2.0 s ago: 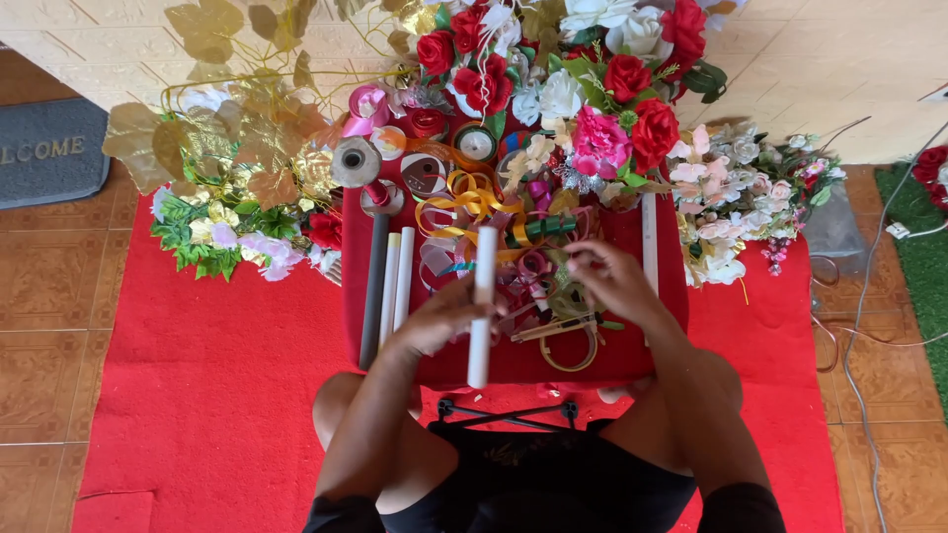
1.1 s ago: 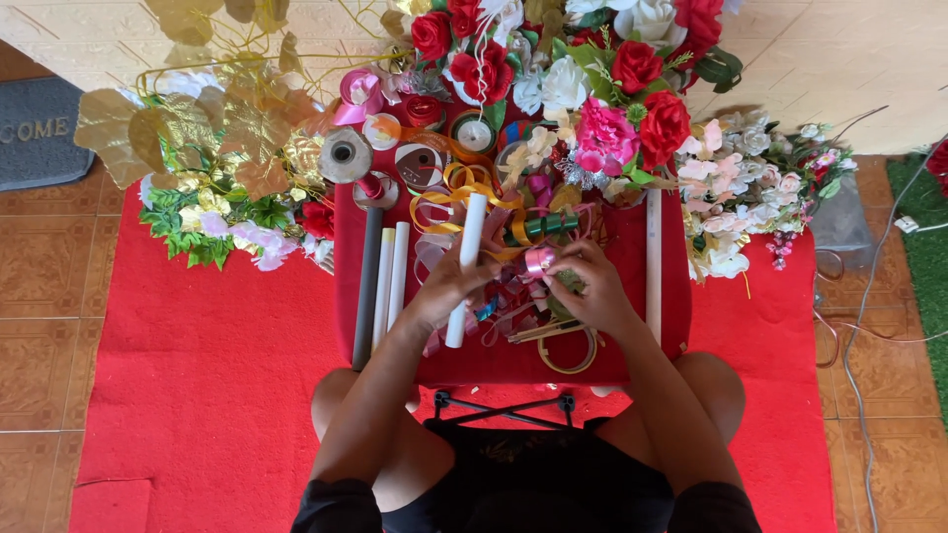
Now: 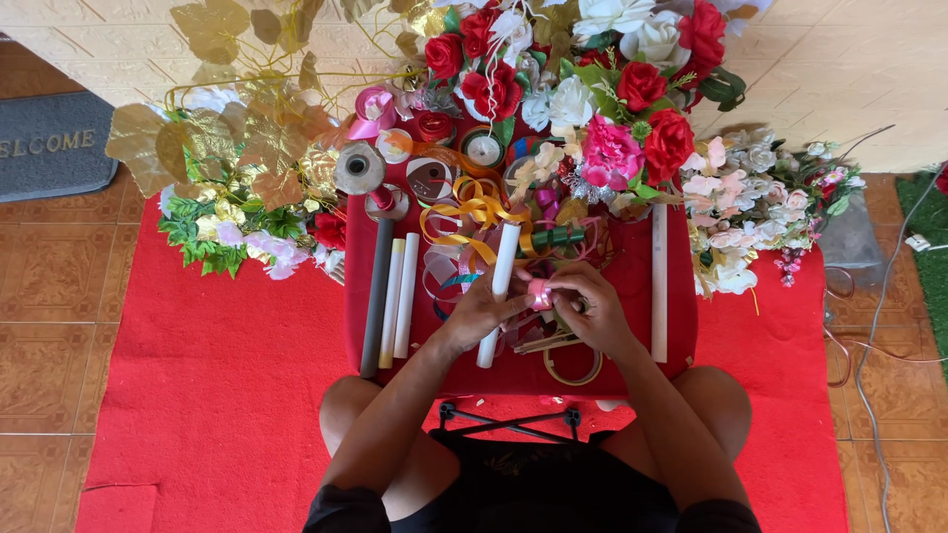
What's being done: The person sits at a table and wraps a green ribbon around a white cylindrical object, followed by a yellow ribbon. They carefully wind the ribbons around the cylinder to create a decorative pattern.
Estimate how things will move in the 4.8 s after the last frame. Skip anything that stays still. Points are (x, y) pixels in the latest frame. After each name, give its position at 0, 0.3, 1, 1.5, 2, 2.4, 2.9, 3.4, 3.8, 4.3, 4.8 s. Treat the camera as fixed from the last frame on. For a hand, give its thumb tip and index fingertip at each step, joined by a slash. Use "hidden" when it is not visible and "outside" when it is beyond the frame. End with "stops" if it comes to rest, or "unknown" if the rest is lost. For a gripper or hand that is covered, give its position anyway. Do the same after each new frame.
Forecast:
white plastic tube: (499, 295) (500, 296) (489, 292) (483, 292) (455, 276) (453, 272) (453, 273) (460, 275) (483, 288) (510, 296) (448, 274)
small pink ribbon coil: (539, 293) (541, 299) (549, 278) (663, 248) (626, 274) stops
glittery light green ribbon: (574, 297) (574, 297) (574, 297) (574, 297) (574, 297) (574, 297) (574, 297) (571, 287) (584, 281) (560, 292) (531, 279)
left hand: (535, 300)/(528, 278) (536, 302)/(530, 280) (522, 301)/(521, 262) (514, 294)/(519, 255) (482, 267)/(485, 247) (476, 260)/(480, 247) (477, 260)/(479, 247) (484, 266)/(487, 252) (510, 287)/(517, 267) (542, 303)/(542, 274) (479, 276)/(476, 245)
right hand: (555, 291)/(545, 284) (555, 293)/(546, 292) (602, 264)/(611, 267) (672, 249)/(692, 251) (642, 279)/(649, 272) (593, 300)/(588, 289) (603, 302)/(600, 293) (577, 275)/(579, 269) (602, 263)/(605, 262) (564, 293)/(564, 291) (577, 289)/(580, 282)

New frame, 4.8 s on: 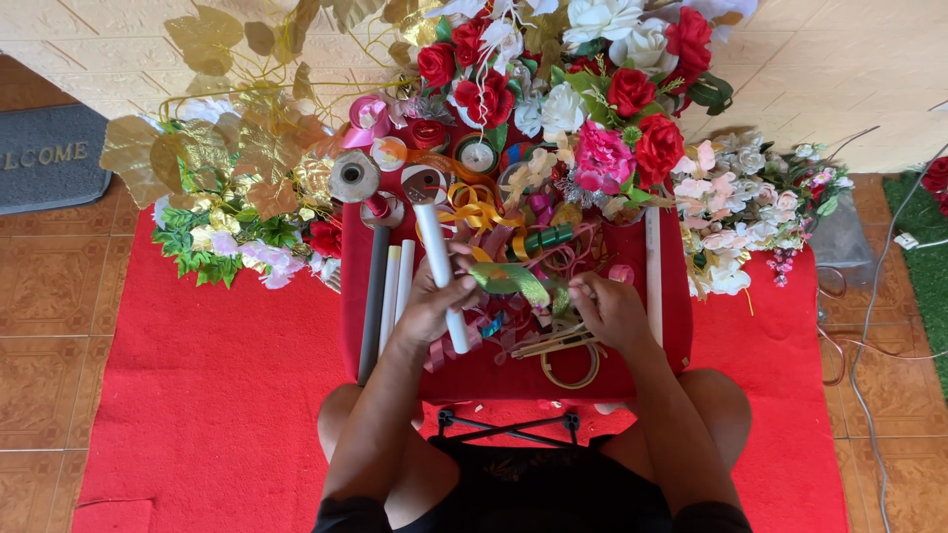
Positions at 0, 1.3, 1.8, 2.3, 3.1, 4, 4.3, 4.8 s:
white plastic tube: (441, 278) (374, 267) (360, 263) (366, 257) (519, 328) (525, 334) stops
glittery light green ribbon: (521, 280) (466, 282) (489, 267) (564, 233) (534, 250) (510, 250) stops
left hand: (472, 280)/(469, 249) (392, 264)/(381, 233) (370, 254)/(361, 228) (394, 228)/(365, 198) (536, 318)/(532, 285) (543, 335)/(539, 292) (544, 336)/(540, 295) (543, 331)/(556, 298)
right hand: (571, 291)/(573, 284) (550, 303)/(552, 302) (604, 278)/(614, 279) (714, 272)/(719, 267) (584, 284)/(591, 271) (556, 291)/(568, 278) stops

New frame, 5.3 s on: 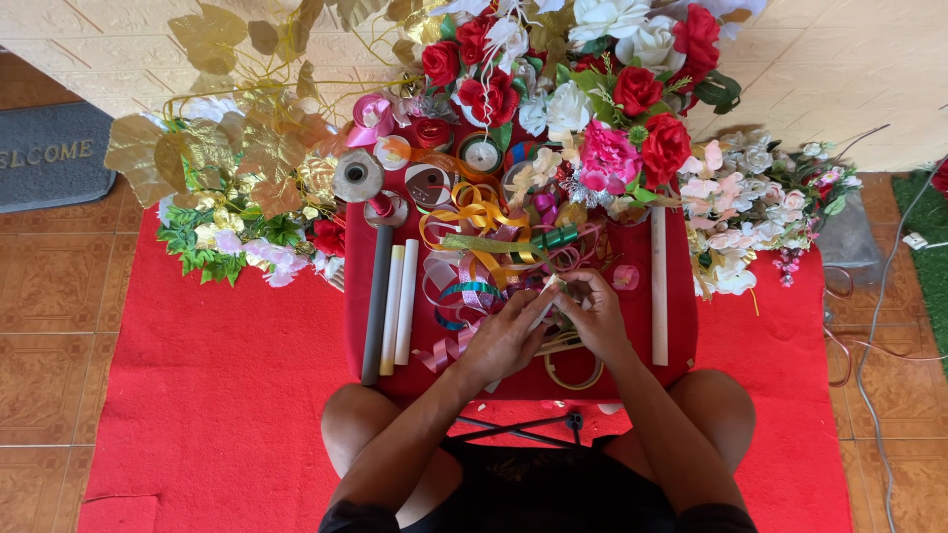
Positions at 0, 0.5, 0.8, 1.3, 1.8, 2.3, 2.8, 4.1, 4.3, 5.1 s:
white plastic tube: (523, 333) (520, 334) (520, 334) (519, 331) (516, 329) (517, 328) (519, 307) (500, 293) (498, 295) (505, 289)
glittery light green ribbon: (511, 246) (512, 245) (511, 245) (511, 245) (504, 246) (508, 245) (510, 241) (539, 256) stops
left hand: (543, 328)/(557, 288) (539, 328)/(553, 285) (540, 328)/(555, 290) (538, 324)/(553, 286) (535, 322)/(548, 281) (531, 320)/(546, 276) (538, 309)/(552, 256) (519, 283)/(517, 238) (519, 284)/(516, 236) (522, 276)/(517, 248)
right hand: (555, 292)/(562, 279) (556, 297)/(562, 282) (554, 297)/(560, 282) (554, 296)/(560, 281) (552, 297)/(561, 282) (552, 297)/(560, 283) (561, 288)/(569, 270) (557, 270)/(554, 272) stops

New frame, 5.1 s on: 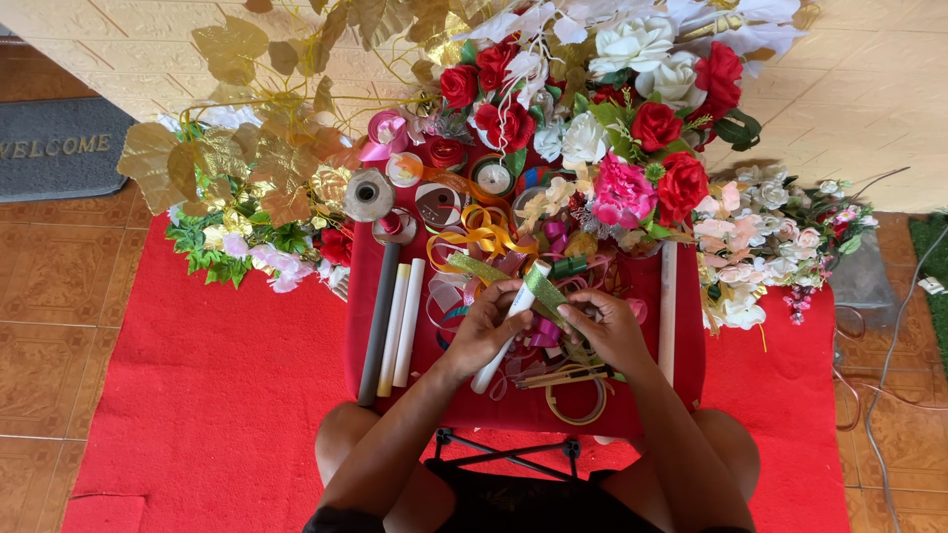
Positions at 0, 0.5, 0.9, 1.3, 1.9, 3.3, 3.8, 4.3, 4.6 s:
white plastic tube: (511, 327) (512, 329) (514, 331) (521, 328) (522, 334) (518, 334) (519, 338) (524, 337) (527, 341)
glittery light green ribbon: (545, 295) (546, 295) (547, 298) (546, 300) (545, 301) (541, 305) (543, 314) (547, 322) (552, 327)
left hand: (529, 315)/(526, 285) (524, 310)/(534, 292) (526, 317)/(537, 295) (535, 319)/(538, 299) (528, 311)/(540, 297) (528, 316)/(539, 295) (531, 312)/(545, 303) (545, 325)/(559, 307) (543, 328)/(561, 315)
right hand: (563, 310)/(562, 311) (564, 310)/(562, 309) (562, 312)/(560, 312) (566, 307)/(564, 309) (563, 310)/(561, 312) (552, 319)/(551, 322) (545, 325)/(547, 327) (554, 322)/(557, 283) (557, 319)/(554, 289)

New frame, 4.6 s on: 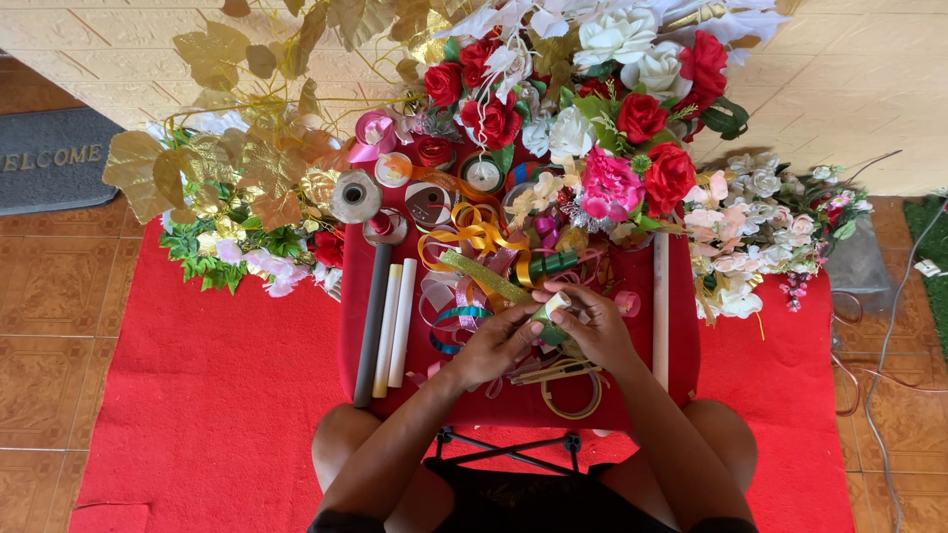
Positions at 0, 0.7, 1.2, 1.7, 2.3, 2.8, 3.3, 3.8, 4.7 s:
white plastic tube: (520, 338) (525, 335) (519, 343) (519, 346) (510, 336) (490, 323) (485, 312) (491, 312) (492, 297)
glittery light green ribbon: (544, 323) (544, 317) (549, 325) (548, 325) (532, 305) (518, 300) (516, 291) stops
left hand: (535, 325)/(553, 311) (546, 331)/(555, 308) (535, 321)/(550, 304) (538, 320)/(555, 306) (523, 306)/(539, 290) (495, 290)/(510, 275) (504, 294)/(500, 271) (513, 309)/(503, 287) (499, 294)/(499, 275)
right hand: (549, 315)/(545, 285) (549, 300)/(543, 291) (572, 304)/(547, 280) (548, 305)/(541, 284) (541, 316)/(546, 278) (542, 315)/(543, 311) (547, 315)/(550, 308) stops

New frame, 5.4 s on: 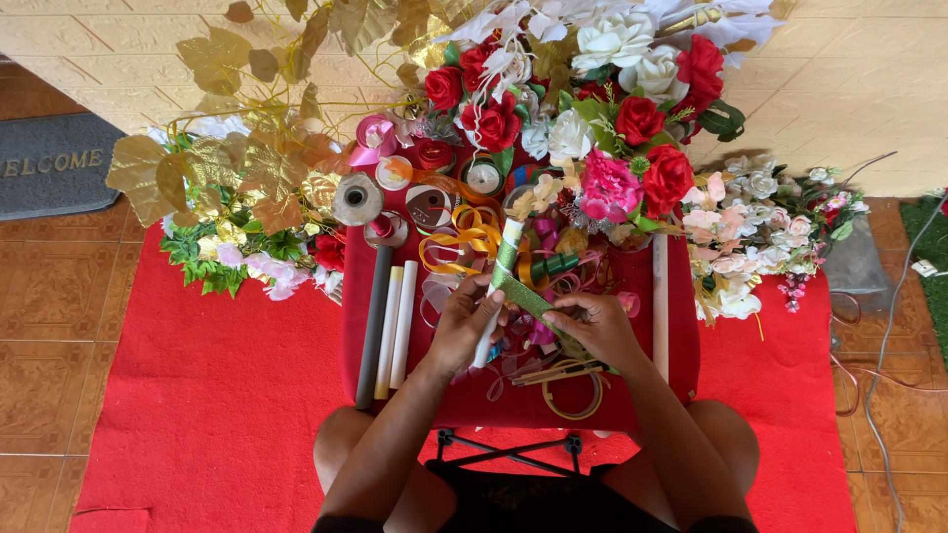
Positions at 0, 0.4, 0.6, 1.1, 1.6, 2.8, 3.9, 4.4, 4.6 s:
white plastic tube: (496, 293) (507, 289) (507, 290) (511, 278) (510, 277) (513, 286) (530, 294) (542, 298) (542, 299)
glittery light green ribbon: (517, 289) (522, 290) (519, 285) (518, 281) (518, 279) (519, 281) (538, 281) (548, 282) (550, 281)
left hand: (501, 295)/(503, 285) (510, 300)/(511, 281) (515, 309)/(509, 284) (507, 298)/(494, 262) (498, 297)/(500, 264) (508, 303)/(516, 292) (521, 307)/(526, 298) (531, 323)/(533, 300) (529, 326)/(535, 305)

